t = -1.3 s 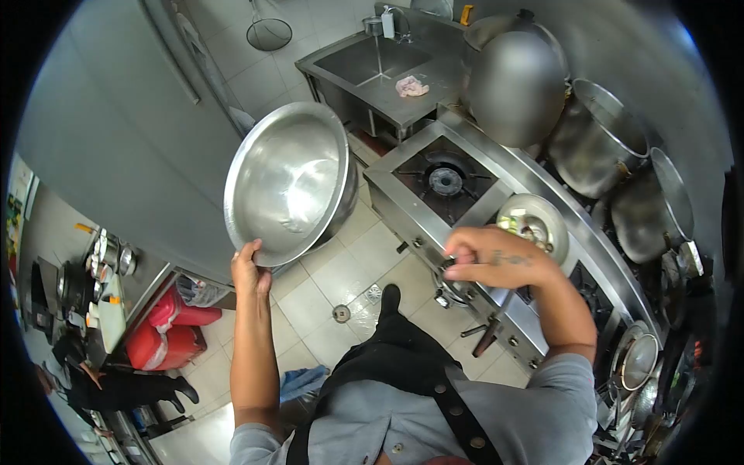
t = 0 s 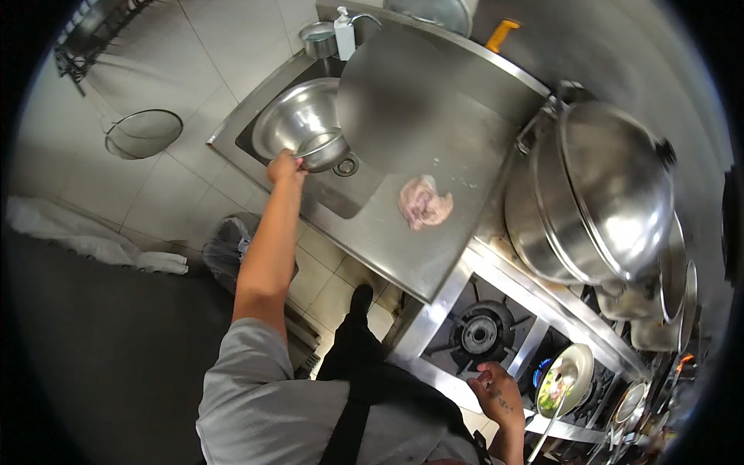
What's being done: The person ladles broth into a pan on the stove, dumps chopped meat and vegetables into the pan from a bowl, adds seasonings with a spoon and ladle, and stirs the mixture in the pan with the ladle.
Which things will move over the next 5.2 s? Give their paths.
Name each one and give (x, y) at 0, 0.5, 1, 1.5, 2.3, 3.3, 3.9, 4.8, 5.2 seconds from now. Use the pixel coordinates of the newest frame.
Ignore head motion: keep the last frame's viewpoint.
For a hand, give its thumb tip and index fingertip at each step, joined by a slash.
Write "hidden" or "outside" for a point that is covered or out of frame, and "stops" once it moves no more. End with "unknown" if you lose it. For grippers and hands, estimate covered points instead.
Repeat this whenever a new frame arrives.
stainless steel bowl: (302, 126) (332, 138) (329, 132) stops
left hand: (289, 151)/(289, 153) (322, 150)/(322, 153) (367, 90)/(349, 84) (386, 83)/(384, 80) (348, 289)/(334, 271) (431, 395)/(436, 391) (461, 420)/(464, 415) outside outside
right hand: (470, 384)/(482, 371) (433, 290)/(446, 285) (423, 264)/(437, 258) (425, 289)/(439, 281) (471, 439)/(482, 431) outside (523, 460)/(535, 460) outside outside

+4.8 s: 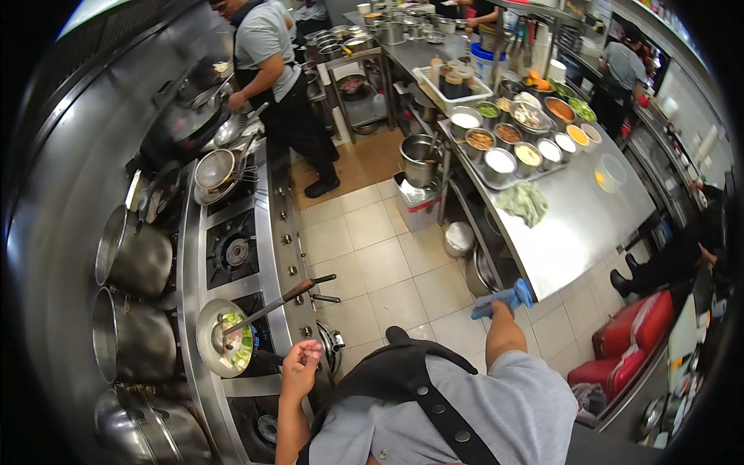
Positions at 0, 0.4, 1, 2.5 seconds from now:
blue cloth: (502, 300) (492, 302) (479, 307) hidden
left hand: (317, 354)/(315, 344) (361, 382)/(362, 372) (382, 360)/(381, 351) (295, 255)/(293, 251)
right hand: (492, 299)/(499, 301) (489, 306)/(485, 306) (464, 305)/(462, 302) (350, 193)/(358, 194)

